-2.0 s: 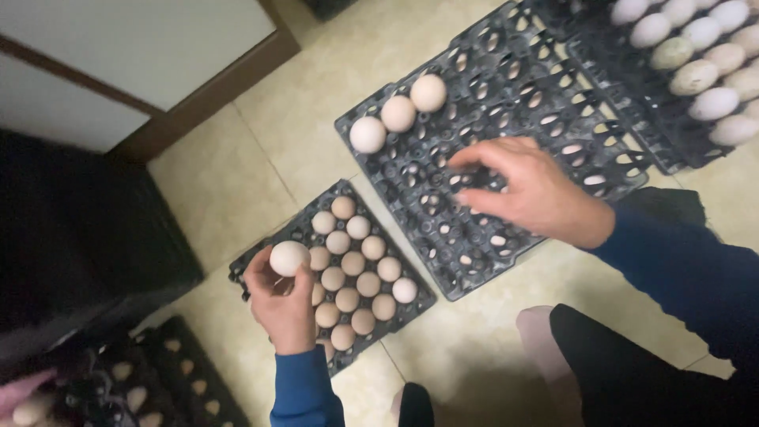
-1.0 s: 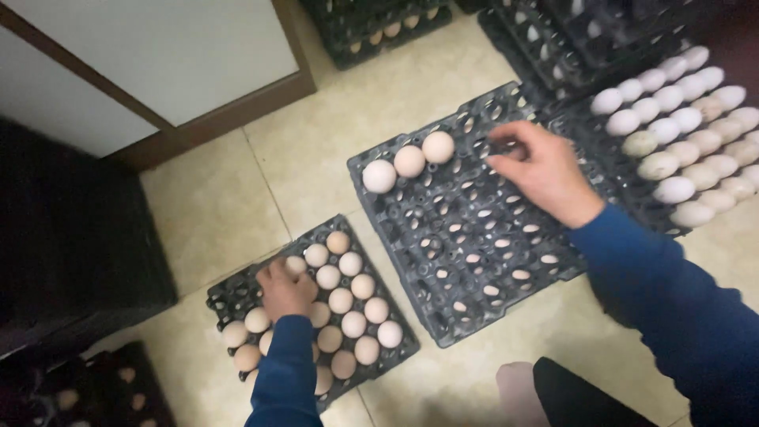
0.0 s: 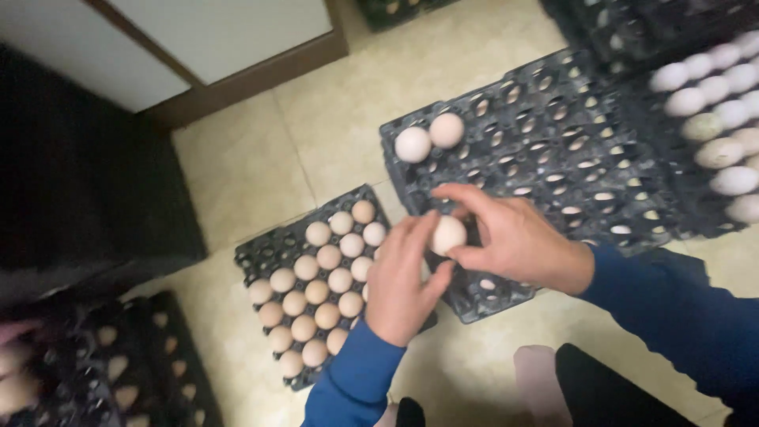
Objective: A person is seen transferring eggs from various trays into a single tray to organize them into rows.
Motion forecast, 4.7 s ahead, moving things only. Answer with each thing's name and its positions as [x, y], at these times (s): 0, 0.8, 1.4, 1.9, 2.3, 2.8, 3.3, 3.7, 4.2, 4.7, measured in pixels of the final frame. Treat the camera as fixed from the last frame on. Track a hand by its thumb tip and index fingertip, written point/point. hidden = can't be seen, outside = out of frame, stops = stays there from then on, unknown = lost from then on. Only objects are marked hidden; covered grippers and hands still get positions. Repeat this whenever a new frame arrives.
light brown egg: [447, 235] [289, 245] stops
light brown egg: [446, 130] [446, 130] [450, 129] [421, 222] [404, 254] [251, 268] [279, 252] stops
pale egg: [413, 145] [413, 145] [413, 145] [413, 145] [413, 145] [413, 145] [413, 145] [414, 137] [399, 232] [259, 266]
left hand: [445, 261]/[428, 211] [299, 253]/[278, 234] [322, 250]/[297, 227] [418, 256]/[389, 211] [416, 267]/[393, 231] [268, 273]/[243, 261] [289, 260]/[270, 245] [343, 258]/[320, 233] [411, 262]/[388, 220] [285, 268]/[259, 257]
right hand: [455, 254]/[438, 190] [476, 183]/[472, 130] [452, 143]/[452, 112] [435, 234]/[422, 194] [418, 268]/[404, 234] [458, 229]/[446, 207] [453, 141]/[446, 116] [414, 148]/[421, 117] [414, 241]/[403, 203] [432, 238]/[414, 195]

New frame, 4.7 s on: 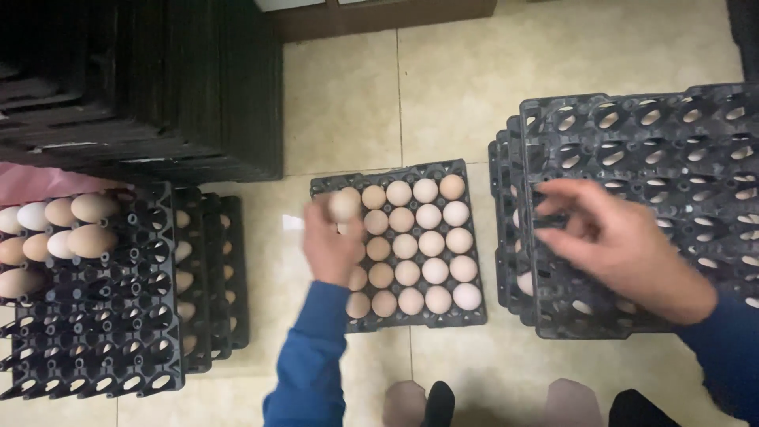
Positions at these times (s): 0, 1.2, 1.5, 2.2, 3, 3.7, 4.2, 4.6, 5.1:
pale egg: [343, 206] [319, 207] [319, 207] hidden hidden hidden hidden hidden hidden
black plastic egg tray: [650, 211] [657, 209] [650, 210] [377, 284] [387, 252] [394, 250] stops
left hand: [363, 217]/[339, 198] [482, 259]/[468, 231] [498, 286]/[470, 244] [341, 374]/[333, 342] [400, 319]/[380, 317] [412, 337]/[408, 320] [375, 361]/[368, 334] [367, 277]/[360, 253] [392, 235]/[385, 213]
right hand: [544, 241]/[538, 190] outside outside [473, 233]/[483, 182] [661, 295]/[654, 263] [662, 423]/[646, 367] outside/[688, 373] [643, 370]/[626, 315] [604, 281]/[591, 248]

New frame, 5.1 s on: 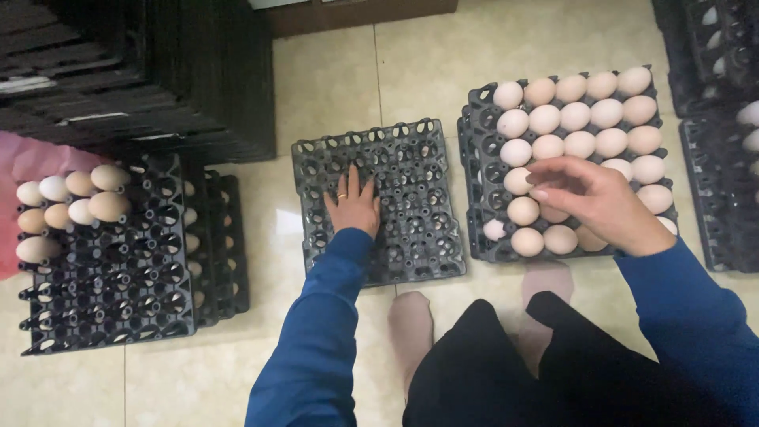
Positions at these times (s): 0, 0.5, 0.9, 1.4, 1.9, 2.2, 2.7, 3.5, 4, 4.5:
light brown egg: [527, 242] [527, 242] [527, 242] [527, 242] [527, 242] [527, 242] [490, 250] [441, 260] stops
light brown egg: [560, 240] [560, 240] [560, 240] [560, 240] [560, 240] [560, 240] [560, 240] [560, 240] [559, 231] [527, 242]
left hand: [377, 198]/[370, 180] [364, 212]/[370, 186] [364, 213]/[370, 187] [364, 214]/[373, 188] [370, 210]/[373, 187] [492, 244]/[497, 217] [526, 236]/[527, 236] [440, 276]/[436, 258] [459, 282]/[458, 243] [538, 260]/[513, 222]
right hand: [538, 194]/[529, 172] [578, 179]/[575, 157] [604, 174]/[605, 156] [595, 183]/[595, 168] [633, 199]/[638, 180] [609, 237]/[615, 216] [592, 244]/[595, 228] [602, 236]/[608, 216] [565, 249]/[558, 215] [524, 259]/[525, 225]

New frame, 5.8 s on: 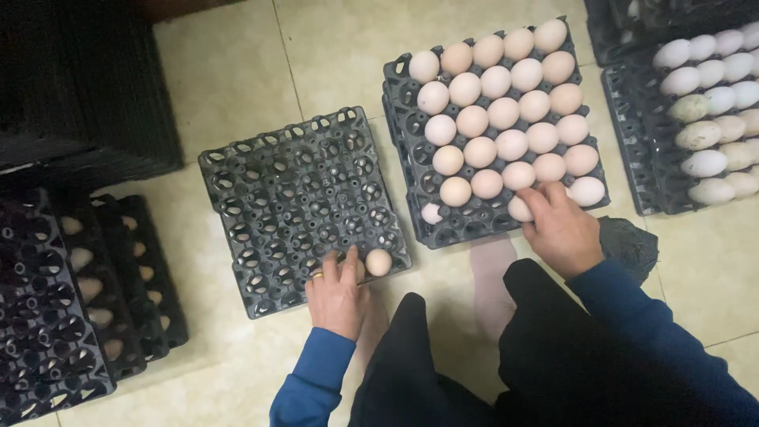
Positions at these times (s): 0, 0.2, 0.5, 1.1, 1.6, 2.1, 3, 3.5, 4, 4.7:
light brown egg: [522, 208] [525, 208] [524, 214] [505, 225] [377, 266] [320, 280] stops
pinkish egg: [552, 202] [552, 202] [552, 202] [552, 202] [552, 202] [552, 202] [537, 216] [419, 269] [284, 299] [290, 292]
left hand: [362, 285]/[353, 250] [384, 277]/[373, 241] [431, 260]/[430, 225] [481, 263]/[472, 217] [392, 278]/[372, 249] [329, 294]/[321, 270] [405, 281]/[404, 242] [418, 282]/[413, 262] [297, 310]/[278, 287] [334, 298]/[317, 269]
right hand: [528, 226]/[523, 194] [530, 225]/[531, 194] [531, 225]/[524, 199] [504, 246]/[507, 202] [425, 264]/[405, 233] [592, 194]/[605, 172] [526, 225]/[553, 204] [431, 279]/[428, 242] [567, 191]/[574, 178] [571, 199]/[598, 178]

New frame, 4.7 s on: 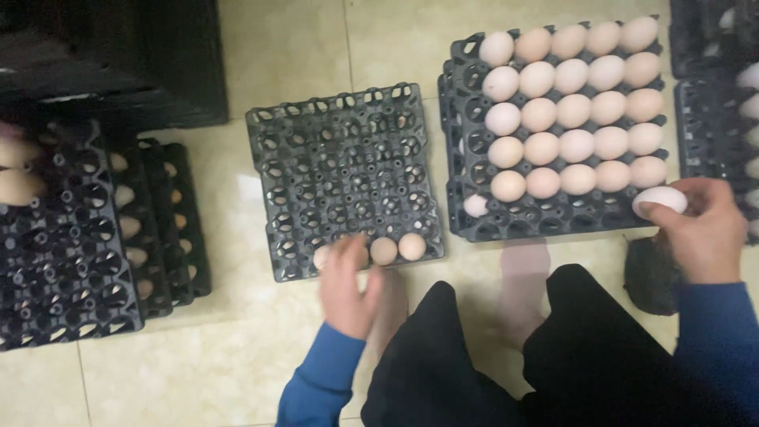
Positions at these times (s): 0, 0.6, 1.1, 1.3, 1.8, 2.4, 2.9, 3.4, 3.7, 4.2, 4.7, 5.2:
pale egg: [658, 203] [452, 255] [302, 261] [300, 259] [301, 259] stops
light brown egg: [648, 172] [648, 172] [648, 172] [648, 172] [644, 167] [551, 191] [473, 211] [419, 216] stops
light brown egg: [612, 176] [612, 176] [612, 176] [612, 176] [612, 176] [612, 176] [612, 176] [612, 176] [617, 173] [569, 195] [450, 227] [389, 222]
left hand: [376, 267]/[364, 235] [452, 267]/[454, 231] [310, 274]/[293, 250] [312, 271]/[292, 250] [312, 270]/[293, 245] [509, 232]/[519, 175] [474, 229]/[474, 191] [419, 233]/[416, 205] [424, 232]/[418, 205] [514, 238]/[526, 196] [452, 241]/[450, 211] [393, 236]/[384, 214]
right hand: [636, 206]/[670, 188] [469, 263]/[458, 199] [613, 172]/[629, 145] [661, 169]/[686, 152] [635, 175]/[657, 155] [552, 211]/[581, 152] [559, 211]/[577, 158] [642, 171]/[663, 153] [610, 179]/[628, 163] [562, 210]/[588, 159] [506, 242]/[504, 184] [622, 180]/[635, 156]

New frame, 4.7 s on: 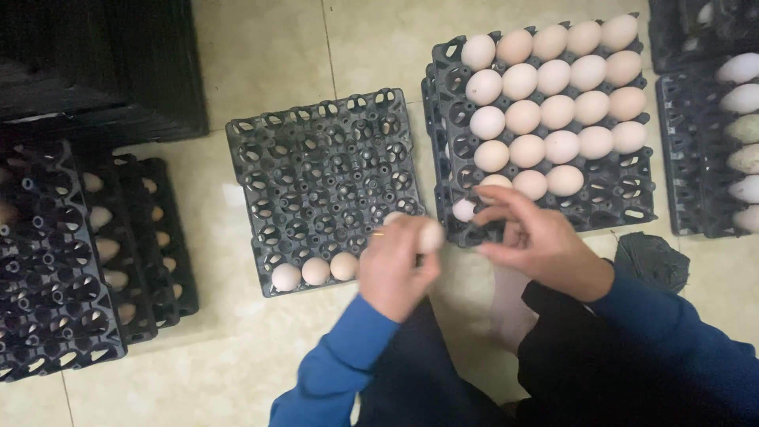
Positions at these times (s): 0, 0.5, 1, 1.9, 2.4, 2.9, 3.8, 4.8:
light brown egg: [428, 236] [369, 231] [370, 231] [365, 233] stops
pinkish egg: [565, 180] [565, 180] [564, 182] [436, 241] [342, 236] [340, 235] [330, 242] [330, 242]
pinkish egg: [530, 184] [530, 184] [530, 184] [530, 184] [530, 184] [530, 185] [469, 251] [305, 245]
left hand: [432, 249]/[428, 219] [375, 244]/[365, 222] [383, 248]/[371, 219] [436, 253]/[433, 223] [346, 250]/[334, 227] [365, 251]/[352, 227] [470, 265]/[472, 231] [315, 260]/[297, 240]
right hand: [486, 250]/[482, 190] [599, 181]/[611, 156] [557, 192]/[576, 167] [480, 253]/[478, 194] [561, 192]/[575, 158] [524, 202]/[539, 172] [476, 264]/[475, 226] [520, 204]/[527, 185]

